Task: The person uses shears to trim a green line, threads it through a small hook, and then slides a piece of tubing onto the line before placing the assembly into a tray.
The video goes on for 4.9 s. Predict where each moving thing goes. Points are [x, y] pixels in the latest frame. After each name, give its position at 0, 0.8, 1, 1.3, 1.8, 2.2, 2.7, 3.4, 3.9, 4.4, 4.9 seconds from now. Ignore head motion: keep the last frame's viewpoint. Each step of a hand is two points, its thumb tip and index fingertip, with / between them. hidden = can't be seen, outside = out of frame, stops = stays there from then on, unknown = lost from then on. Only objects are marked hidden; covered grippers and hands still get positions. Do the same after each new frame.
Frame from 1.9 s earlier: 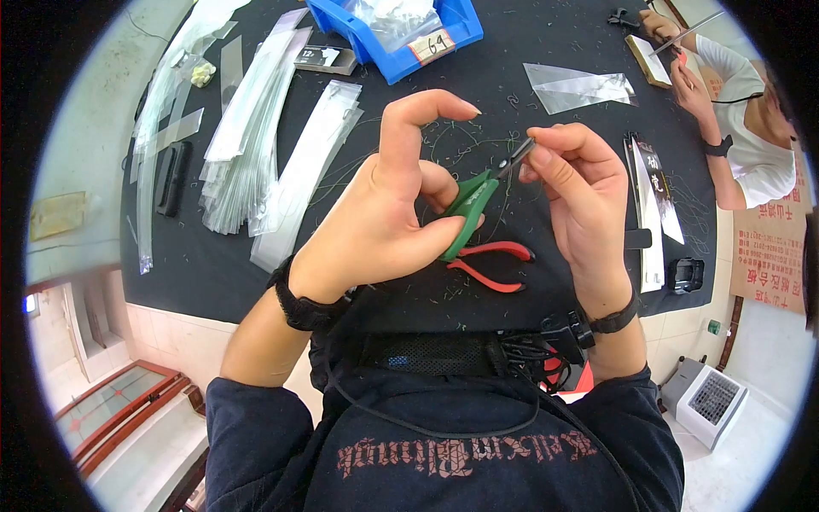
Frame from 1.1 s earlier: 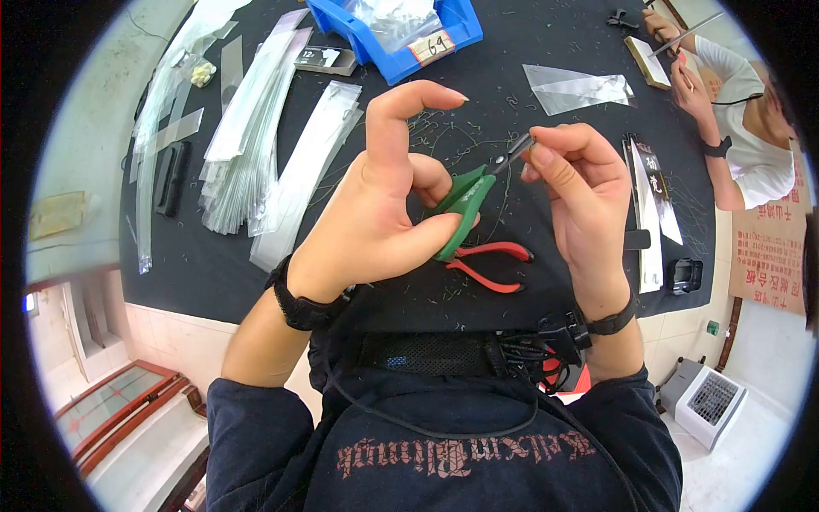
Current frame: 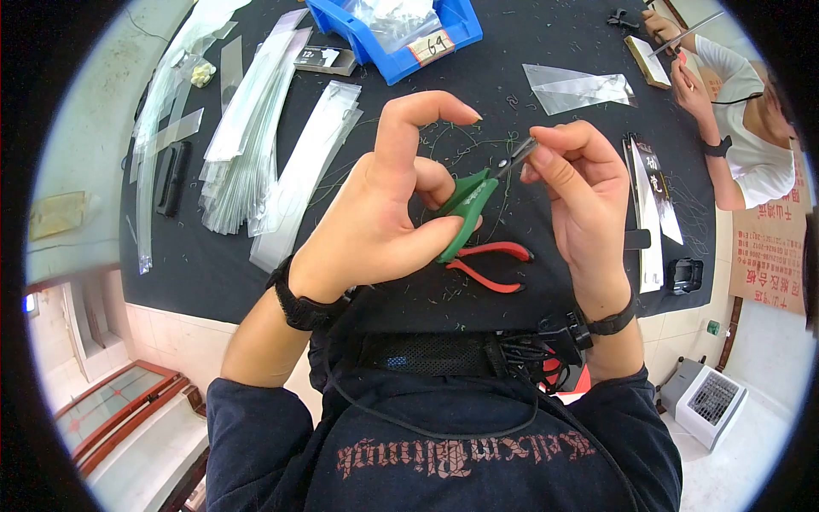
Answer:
green-handled shears: [479, 191] [477, 190] [477, 190] [477, 191] [477, 191] [478, 191] [476, 189] [479, 189] [477, 194] [479, 191] [442, 173]
thin green line: [507, 189] [506, 190] [506, 190] [505, 191] [503, 193] [503, 195] [504, 194] [503, 194] [503, 196] [503, 197] [528, 185]
left hand: [460, 219]/[448, 104] [457, 216]/[450, 113] [455, 217]/[451, 116] [459, 216]/[451, 117] [459, 216]/[453, 120] [454, 210]/[455, 121] [448, 209]/[444, 112] [457, 217]/[448, 119] [453, 225]/[448, 125] [452, 226]/[447, 128] [401, 182]/[443, 140]
right hand: [537, 152]/[533, 134] [537, 153]/[532, 136] [537, 153]/[533, 135] [538, 154]/[533, 137] [537, 155]/[535, 141] [537, 157]/[536, 136] [543, 155]/[537, 135] [541, 155]/[536, 135] [537, 157]/[535, 142] [543, 154]/[543, 137] [557, 128]/[549, 114]

